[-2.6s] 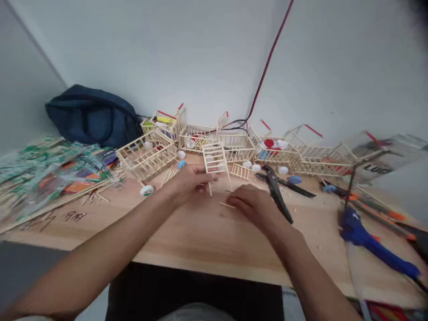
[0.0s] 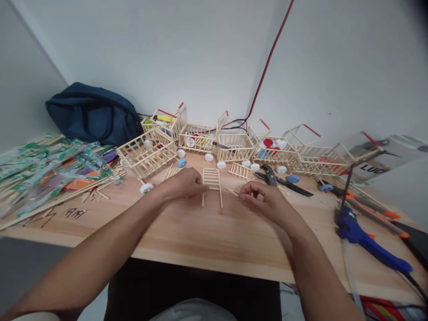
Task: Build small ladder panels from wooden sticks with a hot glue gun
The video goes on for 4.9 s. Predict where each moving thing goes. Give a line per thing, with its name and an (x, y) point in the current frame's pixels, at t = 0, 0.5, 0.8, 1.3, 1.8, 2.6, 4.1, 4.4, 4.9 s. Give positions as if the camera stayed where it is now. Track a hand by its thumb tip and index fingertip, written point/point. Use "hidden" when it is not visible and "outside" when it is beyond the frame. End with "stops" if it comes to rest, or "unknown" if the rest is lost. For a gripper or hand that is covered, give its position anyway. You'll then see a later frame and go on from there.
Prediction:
short wooden stick: (233, 192) (233, 181) (226, 181) (209, 160) (216, 165) (219, 168) hidden hidden hidden
blue hot glue gun: (360, 235) (360, 235) (360, 235) (360, 235) (357, 232) outside (347, 156) (327, 157) (326, 162)
long dark red rod: (348, 186) (348, 186) (348, 186) (348, 186) (348, 186) (352, 184) (257, 181) (240, 174) (218, 162)
left hand: (205, 189)/(195, 196) (228, 181)/(228, 175) (229, 176)/(225, 177) (213, 157)/(208, 161) (220, 164)/(216, 168) (224, 167)/(217, 172) (262, 172)/(254, 178) (242, 167)/(237, 172) (219, 153)/(213, 161)
right hand: (241, 195)/(244, 201) (238, 186)/(241, 191) (232, 185)/(232, 190) (369, 206)/(359, 214) (373, 246)/(375, 241) (398, 235)/(402, 241) (327, 162)/(325, 173) (312, 163)/(309, 171) (313, 166)/(310, 177)

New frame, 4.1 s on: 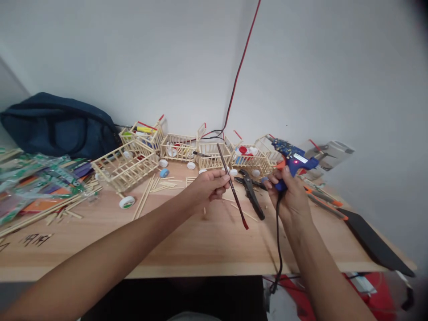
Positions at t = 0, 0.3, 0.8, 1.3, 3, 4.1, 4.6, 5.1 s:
blue hot glue gun: (292, 161) (281, 163) (281, 166) (343, 171) hidden hidden hidden (340, 175)
long dark red rod: (232, 186) (218, 181) (199, 171) (178, 130) hidden hidden hidden (311, 168)
left hand: (235, 177)/(230, 184) (219, 174)/(216, 179) (198, 163)/(193, 170) (193, 136)/(190, 134) (251, 176)/(265, 169) (234, 190)/(242, 184) (232, 191)/(242, 186) (230, 192)/(240, 187)
right hand: (282, 166)/(284, 175) (273, 167)/(274, 174) (275, 170)/(275, 179) (328, 173)/(321, 178) unknown

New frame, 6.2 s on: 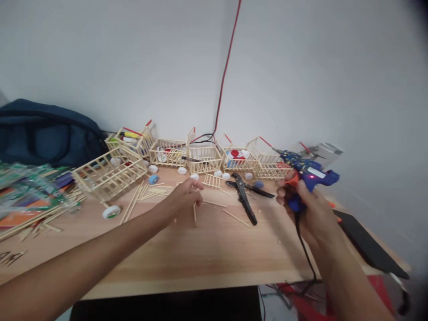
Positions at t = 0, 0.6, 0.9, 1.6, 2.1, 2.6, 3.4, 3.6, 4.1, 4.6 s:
blue hot glue gun: (307, 174) (221, 181) (218, 186) stops
left hand: (201, 197)/(203, 189) (176, 184)/(177, 182) (173, 181)/(172, 180) (174, 182)/(173, 182) stops
right hand: (297, 180)/(289, 180) (214, 190)/(208, 197) (214, 197)/(208, 203) (209, 199)/(208, 209) (209, 198)/(210, 211) stops

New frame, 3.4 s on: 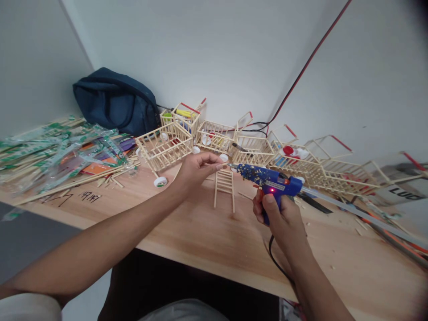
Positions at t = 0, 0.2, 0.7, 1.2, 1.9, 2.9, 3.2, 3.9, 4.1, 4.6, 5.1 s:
blue hot glue gun: (272, 182) (272, 182) (272, 182) (273, 182) (273, 182) (274, 182) (276, 183) (275, 182) (275, 182) (286, 183) (277, 183)
right hand: (263, 193)/(258, 204) (263, 194)/(258, 206) (263, 194)/(258, 205) (263, 194)/(259, 208) (263, 195)/(260, 212) (263, 195)/(261, 209) (268, 194)/(262, 207) (267, 194)/(261, 205) (268, 194)/(262, 206) (277, 194)/(263, 199) (270, 193)/(258, 202)

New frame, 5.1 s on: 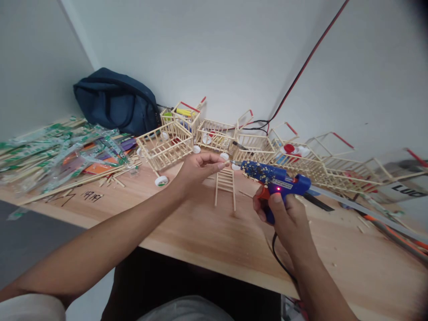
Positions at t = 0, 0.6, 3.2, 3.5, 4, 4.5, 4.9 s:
short wooden stick: (227, 163) (227, 164) (233, 174) (236, 175) (235, 175) (244, 176) (246, 176)
blue hot glue gun: (278, 181) (278, 181) (387, 253) stops
left hand: (228, 165)/(224, 165) (229, 167)/(226, 167) (237, 177)/(231, 174) (239, 178)/(232, 174) (234, 175)/(229, 174) (218, 196)/(211, 199) (214, 193)/(206, 200)

